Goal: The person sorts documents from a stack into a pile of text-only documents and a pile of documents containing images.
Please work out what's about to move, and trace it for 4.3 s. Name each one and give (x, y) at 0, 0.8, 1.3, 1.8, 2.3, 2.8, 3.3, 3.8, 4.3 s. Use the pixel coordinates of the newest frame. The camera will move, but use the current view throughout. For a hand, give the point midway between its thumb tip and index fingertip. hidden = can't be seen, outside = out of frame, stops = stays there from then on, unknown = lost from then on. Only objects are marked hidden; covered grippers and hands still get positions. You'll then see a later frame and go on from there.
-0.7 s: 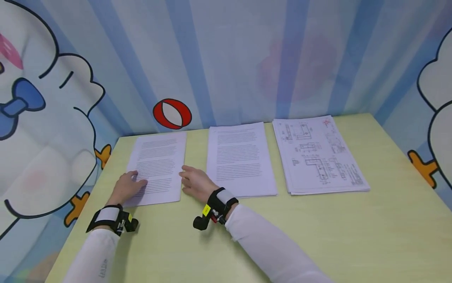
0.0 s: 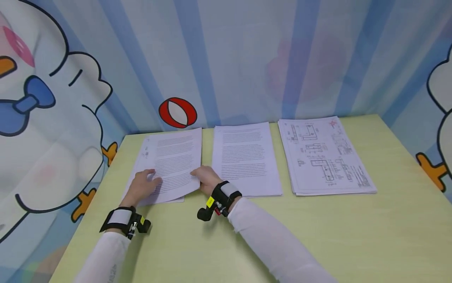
text-only paper sheet: (170, 164) (195, 142) (238, 146) (243, 161) stops
technical drawing sheet: (143, 156) (143, 156) (143, 156) (143, 156) (143, 156) (143, 156) (143, 156) (164, 171) (165, 171)
left hand: (161, 172) (175, 155) (209, 155) (215, 165) (210, 162) (179, 154) (147, 167) (151, 172) (156, 171)
right hand: (191, 169) (222, 150) (262, 156) (270, 163) (269, 160) (232, 151) (194, 163) (183, 168) (196, 162)

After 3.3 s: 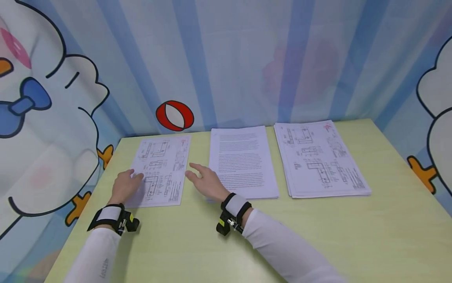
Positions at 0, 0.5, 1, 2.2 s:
technical drawing sheet: (157, 169) (161, 168) (167, 167) (195, 142)
left hand: (143, 170) (148, 174) (152, 174) (170, 158)
right hand: (191, 165) (180, 170) (193, 165) (215, 152)

